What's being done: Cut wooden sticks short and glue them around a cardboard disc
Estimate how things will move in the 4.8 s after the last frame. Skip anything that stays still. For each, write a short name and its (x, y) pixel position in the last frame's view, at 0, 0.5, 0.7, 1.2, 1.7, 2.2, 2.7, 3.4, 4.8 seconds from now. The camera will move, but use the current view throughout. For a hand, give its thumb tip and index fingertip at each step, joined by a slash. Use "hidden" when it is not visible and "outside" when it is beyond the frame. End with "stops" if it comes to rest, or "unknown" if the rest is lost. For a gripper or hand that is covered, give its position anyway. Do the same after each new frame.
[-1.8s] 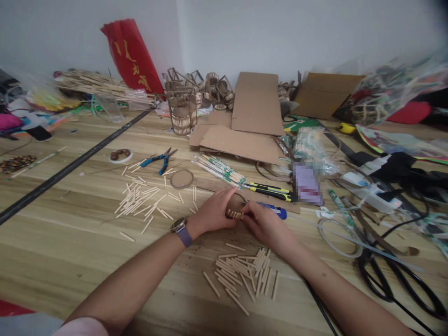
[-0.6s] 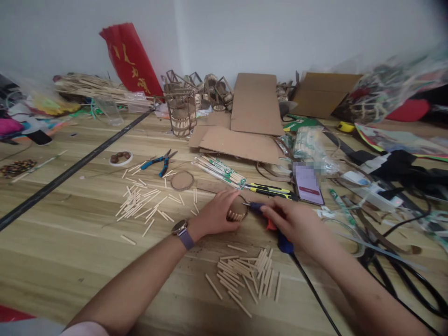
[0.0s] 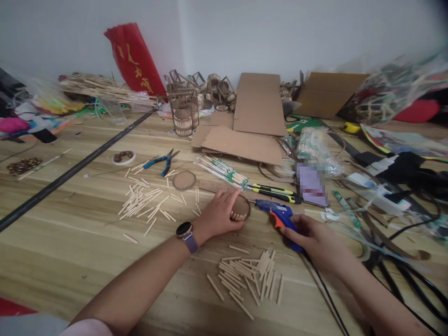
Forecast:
blue hot glue gun: (283, 217) (297, 221) (294, 226) (281, 233) (279, 233) (278, 233) (278, 233) (278, 233) (295, 219)
right hand: (279, 228)/(284, 229) (286, 227)/(283, 233) (278, 232)/(278, 237) (270, 239)/(268, 239) (269, 239)/(266, 237) (269, 238)/(265, 236) (269, 237)/(264, 235) (268, 238)/(263, 233) (297, 222)/(307, 236)

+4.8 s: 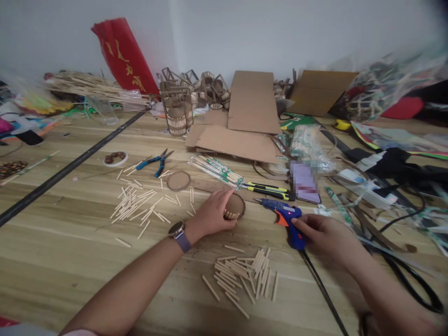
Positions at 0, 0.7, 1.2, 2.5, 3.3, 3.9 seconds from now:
short wooden stick: (234, 248) (244, 229) (251, 215) (240, 216) stops
right hand: (291, 220)/(301, 233) (232, 245)/(226, 247) (254, 213)/(251, 218) (245, 215)/(239, 218) stops

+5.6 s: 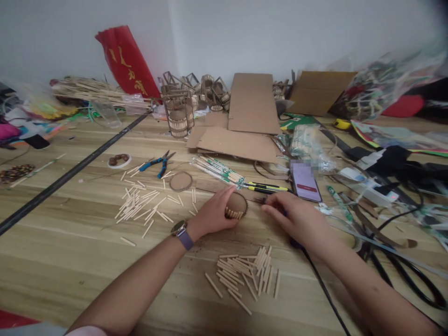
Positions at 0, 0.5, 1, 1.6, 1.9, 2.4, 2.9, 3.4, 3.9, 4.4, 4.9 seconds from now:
blue hot glue gun: hidden (289, 216) (296, 215) (286, 226) (278, 229) (275, 230) stops
right hand: (265, 206)/(269, 210) (285, 225)/(295, 231) (290, 217)/(290, 227) (271, 233)/(270, 237) (267, 235)/(262, 232) (266, 236)/(260, 232) (265, 235)/(259, 230) stops

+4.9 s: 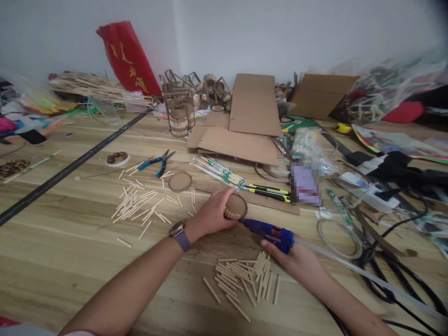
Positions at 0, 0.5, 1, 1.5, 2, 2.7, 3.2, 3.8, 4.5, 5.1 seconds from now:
blue hot glue gun: (272, 235) (288, 222) (292, 221) stops
short wooden stick: hidden hidden hidden hidden (258, 257) (242, 219) (240, 218) (241, 218) (240, 217) hidden
right hand: (263, 239)/(256, 231) (273, 223)/(272, 233) (287, 226)/(299, 242) (269, 260)/(247, 259) (262, 252)/(259, 263) (245, 218)/(243, 222) (243, 217)/(242, 221) (244, 218)/(242, 223) (243, 218)/(241, 223) (248, 216)/(248, 211)

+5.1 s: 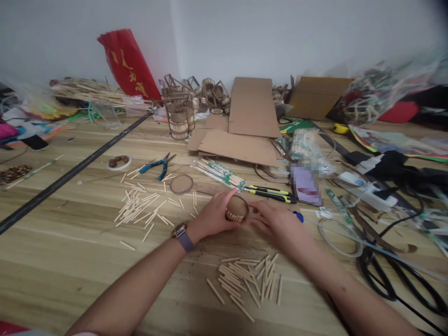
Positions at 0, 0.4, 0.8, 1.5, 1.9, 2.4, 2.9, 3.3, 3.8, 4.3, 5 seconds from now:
blue hot glue gun: (296, 216) (290, 221) (300, 212) (287, 226) (279, 231) (278, 231) (277, 230) stops
left hand: (239, 226)/(239, 190) (238, 228)/(230, 179) stops
right hand: (250, 217)/(249, 212) (285, 230)/(302, 241) (296, 223)/(304, 226) (275, 237)/(276, 239) (273, 238)/(274, 248) (271, 237)/(265, 239) stops

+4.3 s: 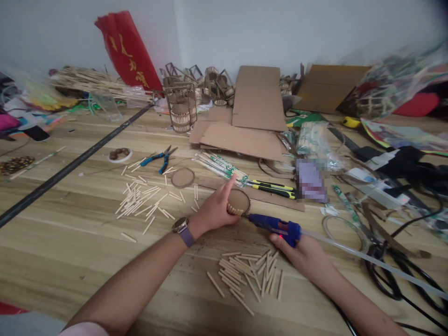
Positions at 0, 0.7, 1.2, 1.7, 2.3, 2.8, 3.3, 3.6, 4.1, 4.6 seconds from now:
blue hot glue gun: (279, 228) (278, 227) (292, 219) (296, 213) stops
short wooden stick: (231, 254) (231, 254) (231, 254) (231, 254) hidden hidden (245, 216) (243, 215) stops
right hand: (271, 233)/(265, 231) (271, 233)/(267, 233) (280, 222)/(277, 227) (297, 217)/(305, 231) (226, 263)/(227, 267) (226, 250)/(220, 249) (250, 211)/(247, 216) stops

